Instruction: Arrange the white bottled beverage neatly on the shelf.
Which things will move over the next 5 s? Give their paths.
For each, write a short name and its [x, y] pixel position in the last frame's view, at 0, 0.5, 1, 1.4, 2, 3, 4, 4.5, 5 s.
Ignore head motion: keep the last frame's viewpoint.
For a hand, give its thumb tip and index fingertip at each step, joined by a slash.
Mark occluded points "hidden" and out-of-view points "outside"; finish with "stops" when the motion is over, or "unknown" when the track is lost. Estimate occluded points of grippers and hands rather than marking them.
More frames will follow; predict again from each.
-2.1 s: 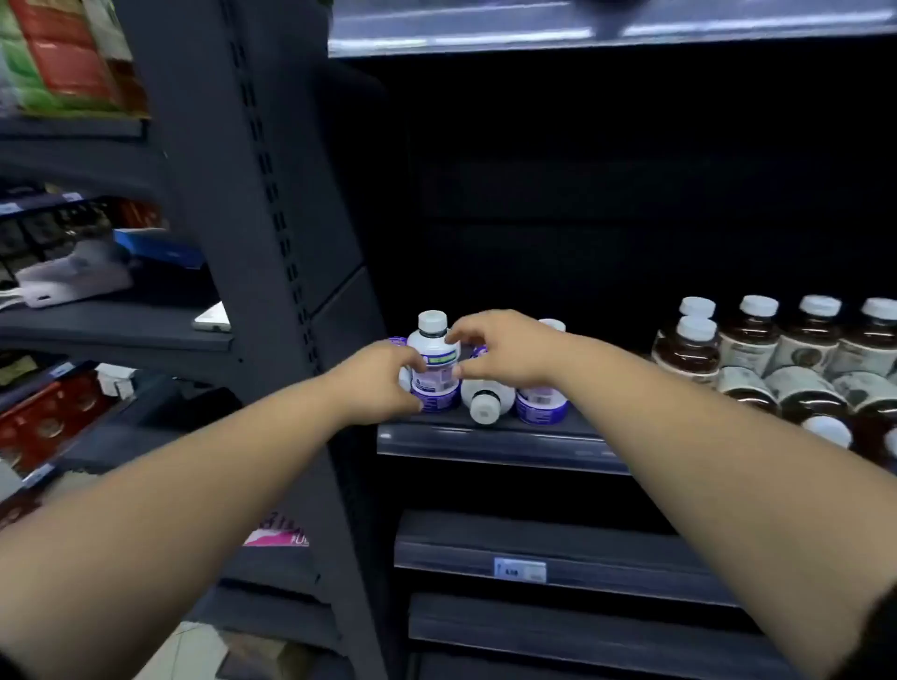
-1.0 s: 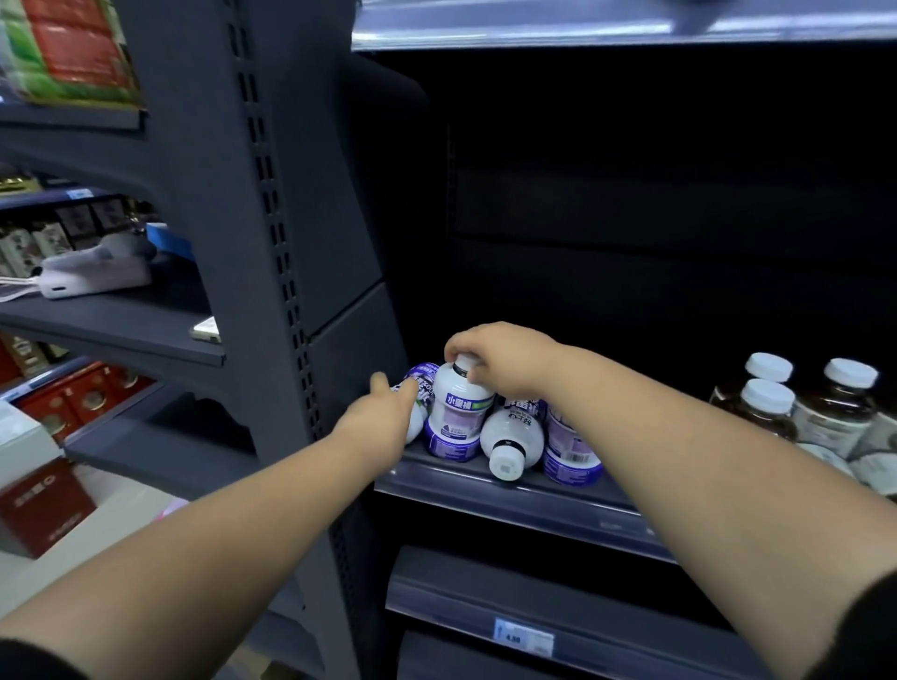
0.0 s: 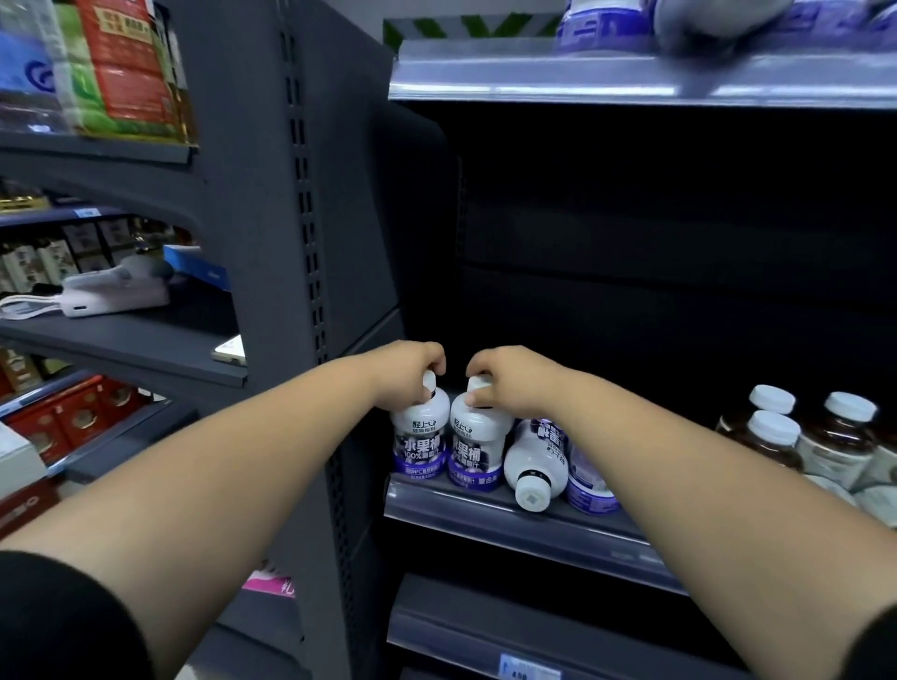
white bottle with purple label: [421, 432] [415, 432] [412, 394] stops
white bottle with purple label: [478, 437] [464, 438] [514, 451] stops
white bottle with purple label: [590, 482] [590, 482] [590, 482] [610, 460] [611, 461] [606, 465] [596, 463] stops
left hand: [428, 393]/[440, 372] [426, 386]/[438, 374] [517, 426]/[537, 398] [524, 519]/[547, 482] [519, 508]/[530, 486] [560, 418]/[550, 394] [548, 415]/[546, 394] [543, 410]/[550, 393] [548, 416]/[544, 395]
right hand: [466, 398]/[466, 369] [462, 395]/[465, 373] [538, 402]/[536, 367] [602, 428]/[591, 392] [607, 417]/[594, 396] [596, 418]/[592, 391] [589, 423]/[581, 395] stops

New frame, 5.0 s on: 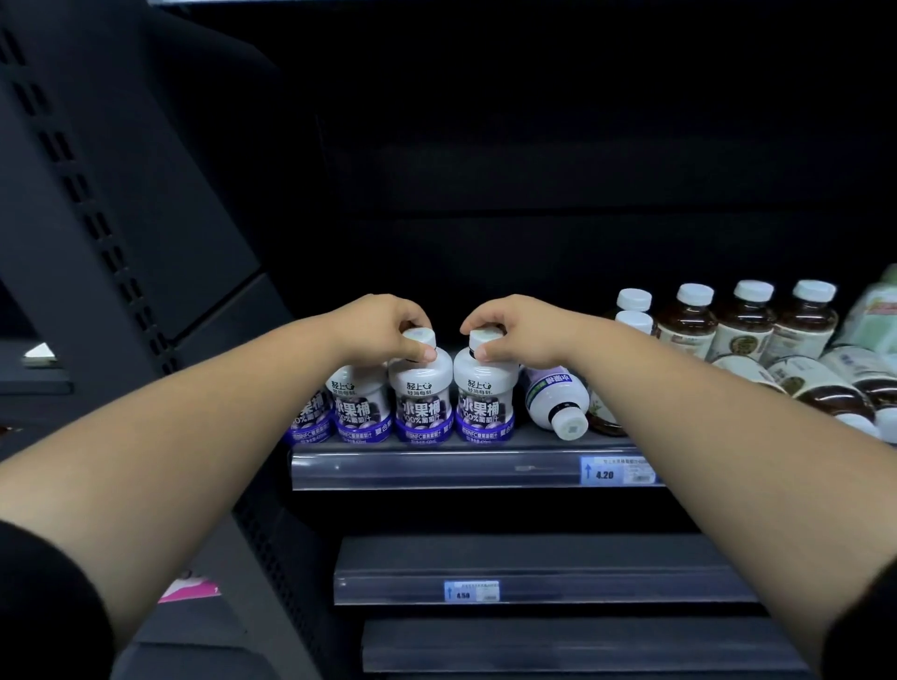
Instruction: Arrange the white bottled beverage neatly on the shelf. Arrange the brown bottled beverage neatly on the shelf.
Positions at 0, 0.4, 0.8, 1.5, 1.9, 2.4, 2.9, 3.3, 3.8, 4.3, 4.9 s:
white bottle with purple label: [485, 391] [491, 389] [493, 392] [492, 393] [490, 391] [488, 391] [486, 391] [486, 391] [503, 416] [503, 416] hidden
white bottle with purple label: [555, 398] [555, 398] [552, 387] [558, 379] [551, 389] [550, 388] [549, 390] [548, 388] [552, 402] stops
brown bottle with white cap: [632, 303] [632, 303] [632, 303] [632, 303] [632, 303] [632, 303] [632, 303] [632, 303] [632, 303] [643, 327] [634, 341]
left hand: [434, 355]/[431, 335] [499, 369]/[503, 321] [510, 377]/[515, 328] [503, 347]/[512, 329] [504, 350]/[509, 325] [502, 349]/[509, 328] [499, 350]/[505, 330] [509, 356]/[506, 326] [653, 316]/[642, 295] [653, 309]/[645, 288] [646, 313]/[636, 297]
right hand: [476, 353]/[461, 328] [523, 387]/[520, 336] [550, 439]/[574, 407] [561, 383]/[585, 363] [554, 347]/[538, 322] [554, 340]/[538, 325] [550, 348]/[529, 331] [549, 346]/[528, 318] [691, 308]/[669, 284] [696, 298]/[681, 272] [700, 309]/[672, 293]

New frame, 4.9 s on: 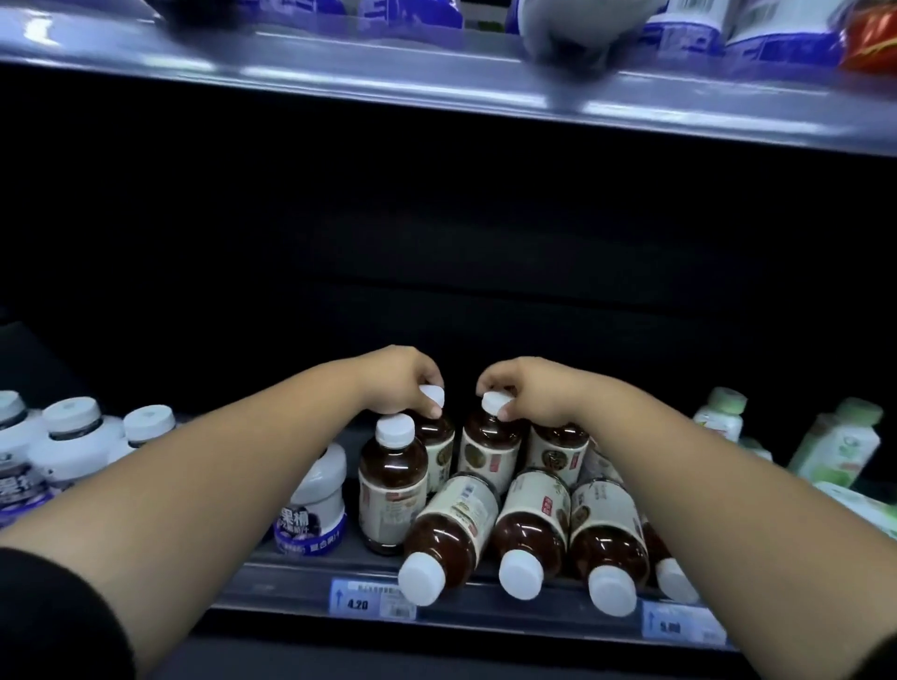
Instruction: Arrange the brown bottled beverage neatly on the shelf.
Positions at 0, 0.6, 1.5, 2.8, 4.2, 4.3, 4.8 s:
brown bottle with white cap: [556, 451] [556, 451] [561, 442] [555, 452] [556, 433] stops
left hand: [439, 414]/[441, 393] [437, 414]/[450, 385] [502, 414]/[511, 385] [563, 427]/[567, 396] [537, 430]/[541, 387] [515, 438]/[520, 396] [385, 470]/[404, 414]
right hand: [498, 416]/[478, 394] [475, 411]/[470, 384] [541, 409]/[546, 380] [610, 423]/[612, 389] [572, 422]/[554, 380] [547, 431]/[527, 388] [425, 530]/[411, 472]

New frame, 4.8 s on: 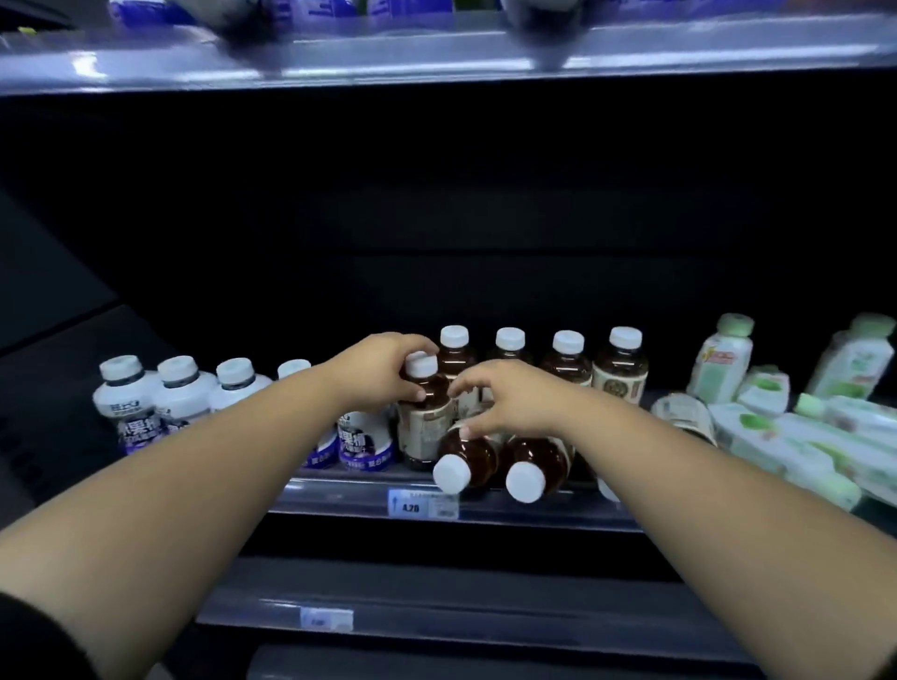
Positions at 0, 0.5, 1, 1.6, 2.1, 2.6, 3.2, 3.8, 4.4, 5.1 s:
brown bottle with white cap: [467, 457] [462, 450] [485, 420] [476, 422] [476, 425] [478, 424] [479, 423] [510, 434] stops
brown bottle with white cap: [534, 467] [534, 467] [534, 467] [534, 467] [528, 462] [545, 427] [544, 423] [551, 417] stops
brown bottle with white cap: [605, 484] [605, 484] [605, 484] [605, 484] [605, 484] [605, 484] [605, 484] [605, 484] [633, 457] [639, 445]
brown bottle with white cap: [685, 418] [685, 418] [685, 418] [685, 418] [685, 418] [685, 418] [685, 418] [685, 418] [687, 463] [678, 440]
left hand: [423, 395]/[435, 352] [433, 382]/[432, 356] [433, 383]/[438, 362] [430, 390]/[435, 360] [485, 392]/[496, 354] [492, 384]/[494, 352] [492, 381]/[495, 361] [521, 396]/[525, 347] [636, 527]/[641, 465] [635, 478]/[655, 457]
right hand: [459, 435]/[445, 395] [454, 495]/[430, 455] [473, 382]/[469, 357] [468, 386]/[465, 359] [521, 519]/[496, 472] [528, 423]/[521, 392] [522, 379]/[536, 371] [552, 404]/[552, 369] [716, 491]/[675, 453] [689, 475]/[662, 434]

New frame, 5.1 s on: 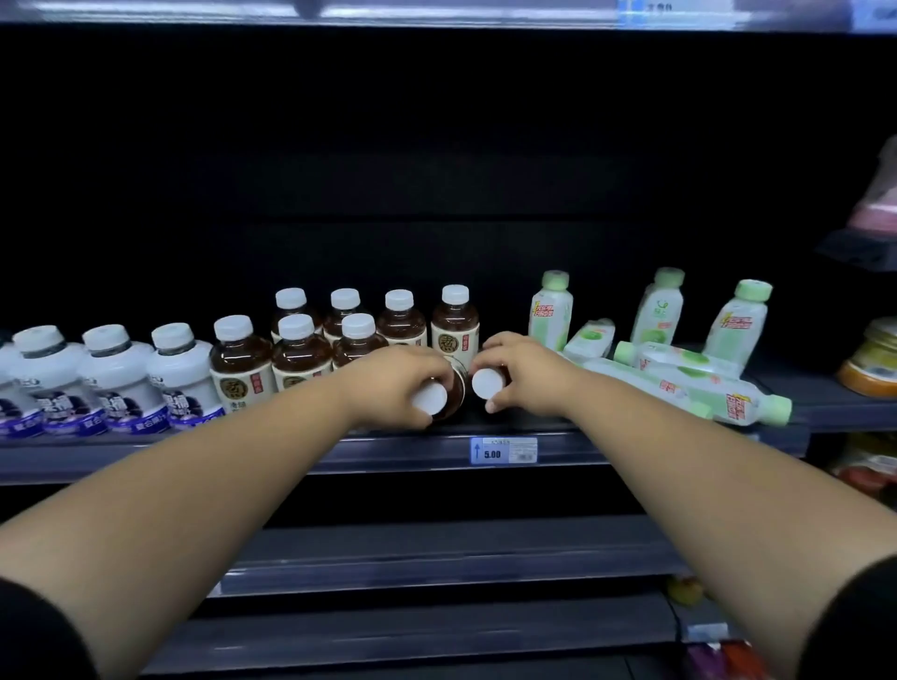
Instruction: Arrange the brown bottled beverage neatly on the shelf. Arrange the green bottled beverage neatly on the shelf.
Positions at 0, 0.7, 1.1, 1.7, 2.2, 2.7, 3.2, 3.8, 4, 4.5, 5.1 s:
brown bottle with white cap: [440, 388] [431, 372] [419, 372] [421, 376] [422, 346] stops
brown bottle with white cap: [491, 384] [487, 369] [472, 368] [474, 371] [510, 360] stops
pale bottle with green cap: [590, 341] [590, 341] [590, 341] [590, 341] [590, 341] [590, 341] [590, 341] [590, 341] [590, 341] [582, 354] [569, 360]
left hand: [429, 416]/[445, 396] [441, 332]/[441, 320] [430, 340]/[433, 316] [432, 334]/[433, 319] [463, 332]/[464, 298] [578, 340]/[575, 307] [607, 384]/[601, 368] [596, 387]/[576, 384] [595, 385]/[572, 377] [577, 306]/[558, 259] [541, 305]/[545, 282]
right hand: [487, 413]/[468, 378] [481, 328]/[475, 314] [468, 331]/[464, 322] [463, 335]/[467, 323] [493, 336]/[490, 296] [634, 342]/[625, 323] [627, 381]/[618, 352] [642, 407]/[602, 372] [627, 396]/[600, 367] [595, 353]/[576, 329] [571, 341]/[571, 308]

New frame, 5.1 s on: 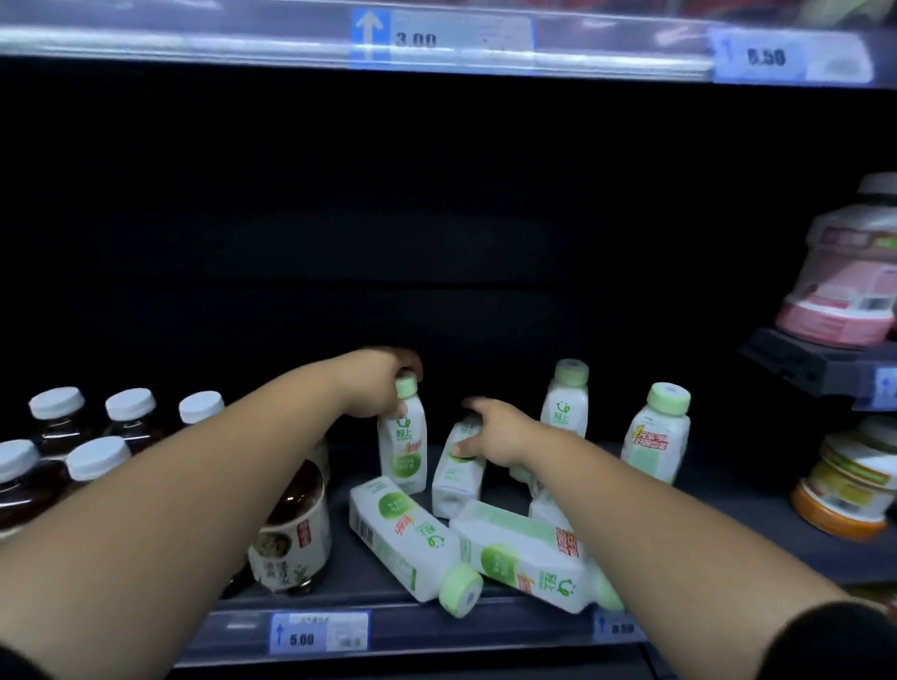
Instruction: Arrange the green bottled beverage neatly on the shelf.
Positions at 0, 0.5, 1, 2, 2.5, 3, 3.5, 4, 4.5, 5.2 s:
pale bottle with green cap: [458, 470] [463, 478] [468, 433] [443, 450] [444, 434] [444, 434] [444, 434] [444, 434] [444, 434] [443, 411]
pale bottle with green cap: [412, 543] [412, 543] [412, 543] [412, 543] [433, 569] [435, 546] [394, 501] [387, 508] [380, 516] [377, 513]
pale bottle with green cap: [530, 557] [530, 557] [530, 557] [530, 557] [530, 557] [525, 548] [478, 510] [452, 502] [442, 512] [440, 513]
left hand: [402, 409]/[416, 376] [403, 409]/[418, 374] [403, 411]/[418, 375] [403, 396]/[412, 366] [472, 599]/[489, 543] [457, 598]/[482, 560] [414, 456]/[410, 421] [406, 470]/[419, 434] [399, 479]/[405, 443] [406, 408]/[420, 379]
right hand: [450, 451]/[464, 401] [429, 451]/[459, 408] [455, 428]/[483, 341] [441, 403]/[447, 377] [546, 560]/[532, 507] [582, 621]/[562, 533] [469, 472]/[474, 415] [448, 468]/[436, 431] [436, 478]/[426, 441] [431, 404]/[428, 378]

